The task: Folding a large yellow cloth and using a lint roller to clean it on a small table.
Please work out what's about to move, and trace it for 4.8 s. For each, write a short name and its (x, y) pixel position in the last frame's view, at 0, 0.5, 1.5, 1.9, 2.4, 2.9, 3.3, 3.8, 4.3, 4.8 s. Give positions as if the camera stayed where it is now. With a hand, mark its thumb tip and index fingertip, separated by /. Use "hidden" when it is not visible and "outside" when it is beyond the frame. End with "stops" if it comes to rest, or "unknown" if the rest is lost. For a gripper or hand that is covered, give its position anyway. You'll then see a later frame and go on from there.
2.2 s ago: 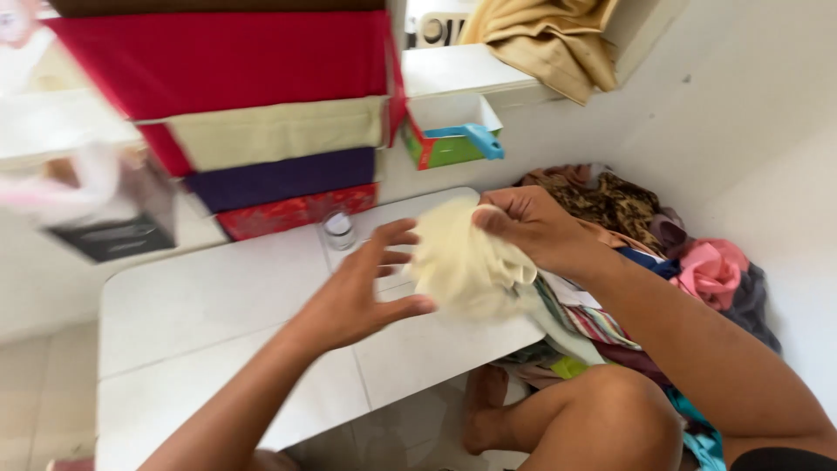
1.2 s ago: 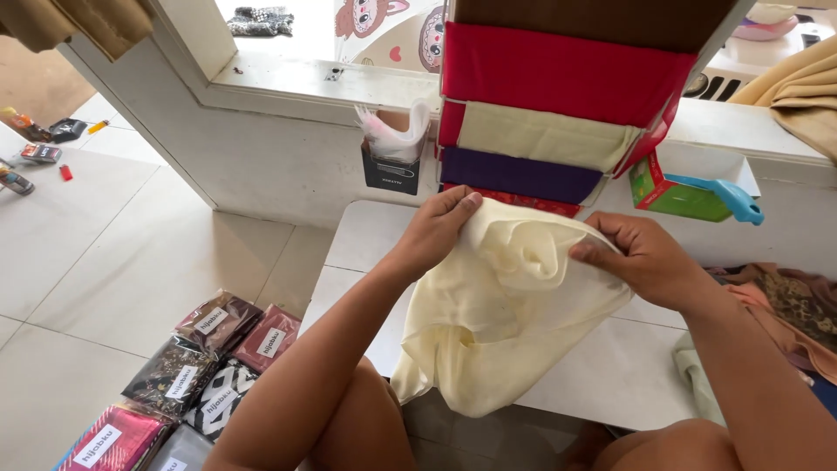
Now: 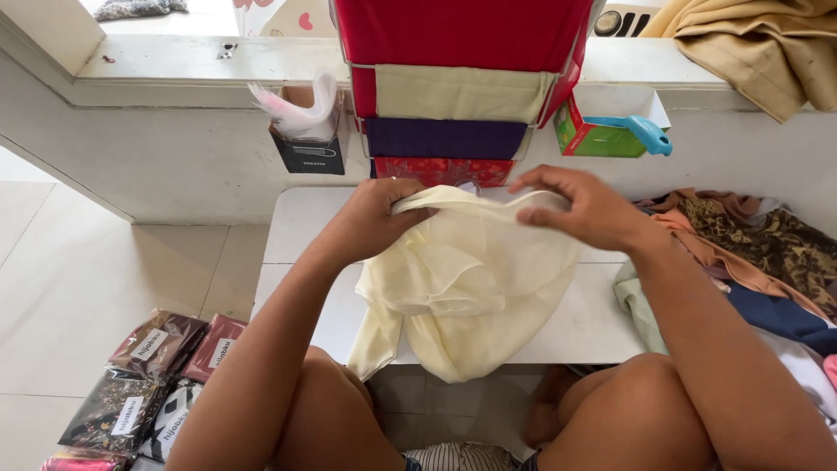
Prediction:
large pale yellow cloth: (464, 277) (463, 288) (494, 303) (497, 286) (533, 255) (524, 249) (497, 242) (482, 237) (483, 246) (498, 249)
left hand: (423, 217)/(433, 210) (426, 204)/(441, 190) (431, 201)/(438, 216) (449, 242)/(442, 234) (375, 249)/(373, 238) (319, 195)/(328, 187) (241, 152)/(258, 154) (244, 158)/(254, 162) (230, 169)/(234, 175) (246, 165)/(253, 166)
right hand: (522, 218)/(514, 193) (510, 214)/(500, 204) (511, 278)/(508, 197) (522, 186)/(520, 173) (746, 119)/(751, 108) (742, 133)/(743, 129) (703, 156)/(707, 146) (686, 143)/(682, 142) (664, 161)/(665, 158) (696, 138)/(700, 138)

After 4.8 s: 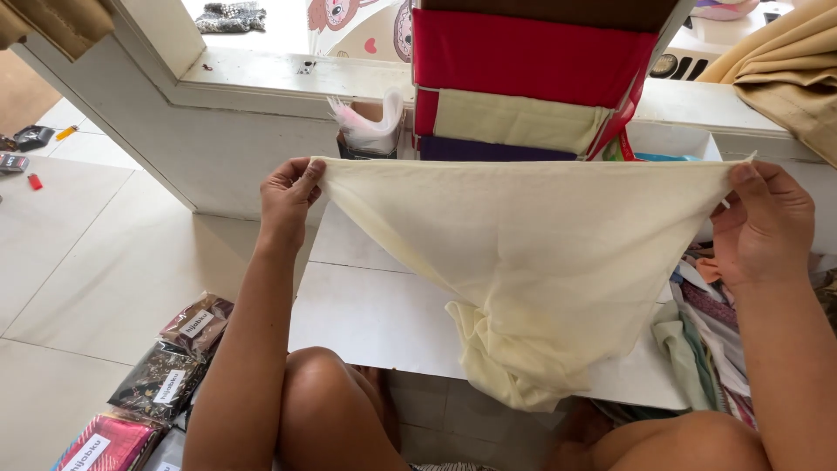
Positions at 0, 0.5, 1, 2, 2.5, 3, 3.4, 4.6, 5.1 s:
large pale yellow cloth: (536, 262) (511, 306) (504, 298) (467, 257) (438, 268) (433, 281) (416, 280) (431, 260) (473, 312)
left hand: (317, 165)/(322, 167) (515, 239)/(500, 186) (492, 207)/(488, 210) (255, 134)/(265, 157) (233, 151)/(243, 172) (265, 160)/(271, 174) (234, 167)/(245, 182) unknown
right hand: (741, 173)/(746, 174) (519, 220)/(523, 212) (498, 244)/(506, 207) (589, 258)/(578, 247) (560, 284)/(547, 268) (543, 302)/(556, 289) (559, 299)/(543, 308) (668, 252)/(666, 258) (734, 325)/(739, 318)

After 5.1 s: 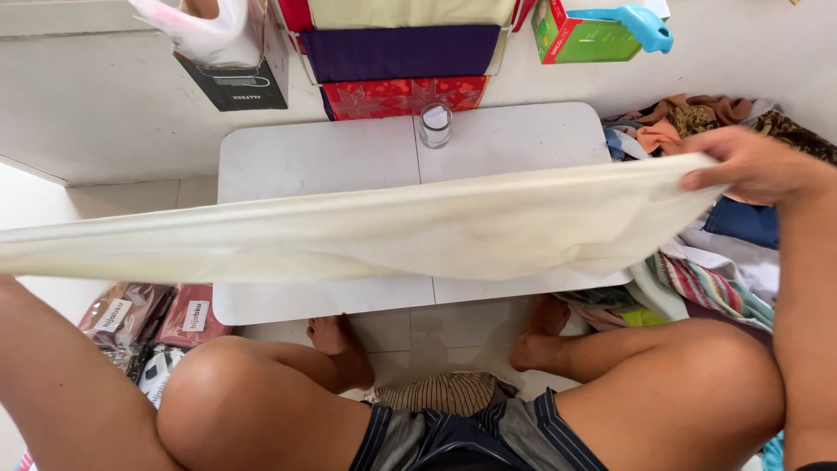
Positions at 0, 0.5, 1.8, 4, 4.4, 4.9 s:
large pale yellow cloth: (418, 229) (365, 254) (283, 211) (318, 226) (420, 255) (420, 244)
right hand: (684, 191)/(689, 182) (637, 259)/(603, 209) (402, 204)/(378, 215) (509, 196)/(503, 178) (464, 205)/(464, 195) (472, 209)/(463, 175)

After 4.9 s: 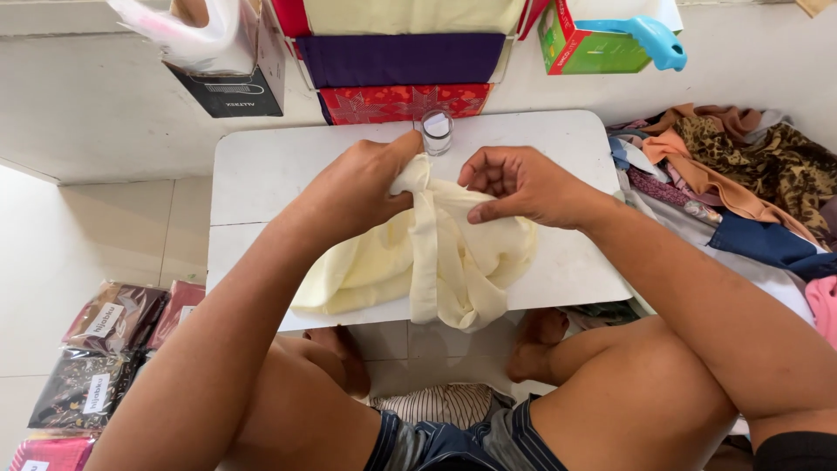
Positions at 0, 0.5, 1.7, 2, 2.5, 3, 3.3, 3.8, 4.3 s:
large pale yellow cloth: (418, 255) (409, 252) (400, 264) (394, 263) (376, 253) (310, 192) (329, 187) (323, 197) (307, 206)
left hand: (405, 198)/(409, 168) (418, 184)/(400, 151) (402, 192)/(386, 155) (399, 182)/(376, 150) (356, 138)/(327, 99) (177, 49)/(83, 12) (154, 61)/(78, 26) (199, 98)/(145, 26) (179, 91)/(134, 39)
right hand: (472, 220)/(463, 185) (435, 212)/(461, 173) (433, 168)/(446, 159) (434, 195)/(422, 207) (401, 218)/(413, 222) (432, 199)/(413, 208) (439, 180)/(431, 200) (439, 167)/(436, 171) (415, 224)/(411, 216)

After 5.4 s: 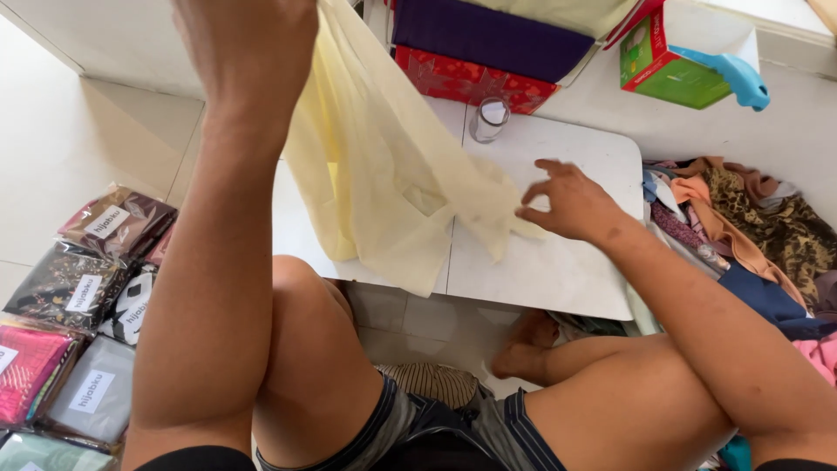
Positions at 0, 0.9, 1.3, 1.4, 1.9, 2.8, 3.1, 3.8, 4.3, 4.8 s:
large pale yellow cloth: (373, 164) (373, 170) (381, 174) (380, 179) (373, 181) (364, 154) (354, 159) (502, 219) (496, 202) (482, 201)
left hand: outside (275, 31)/(269, 35) (294, 62)/(289, 54) (296, 69)/(293, 45) (295, 64)/(290, 61) (263, 52)/(240, 42) (183, 76)/(186, 88) (606, 188)/(613, 145) (613, 101)/(576, 104) (621, 135)/(596, 115)
right hand: (522, 212)/(524, 204) (470, 215)/(469, 212) (448, 247)/(468, 241) (445, 263)/(453, 244) (468, 228)/(470, 222) (518, 191)/(514, 162) (657, 157)/(657, 143) (614, 191)/(614, 185) (638, 129)/(651, 115) (613, 139)/(624, 125)

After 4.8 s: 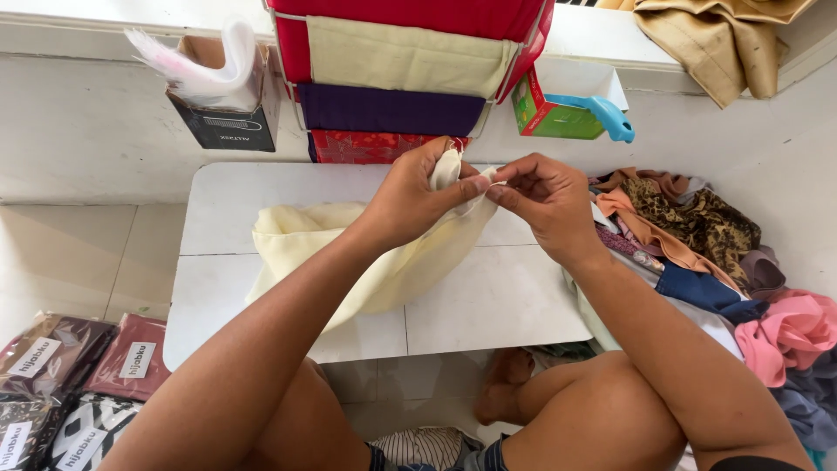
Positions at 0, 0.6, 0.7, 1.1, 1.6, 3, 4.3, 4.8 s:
large pale yellow cloth: (390, 271) (389, 274) (388, 274) (383, 272) (382, 279) (370, 284) (446, 279) (426, 236)
left hand: (488, 193)/(465, 179) (468, 203)/(453, 184) (466, 203)/(450, 184) (454, 207)/(436, 185) (479, 239)/(457, 199) (474, 243)/(454, 203) (120, 124)/(133, 130) (63, 107)/(78, 114)
right hand: (492, 191)/(499, 177) (460, 217)/(467, 200) (457, 212)/(467, 205) (468, 196)/(470, 196) (473, 187)/(476, 197) (507, 174)/(507, 193) (739, 182)/(734, 178) (787, 114)/(764, 114)

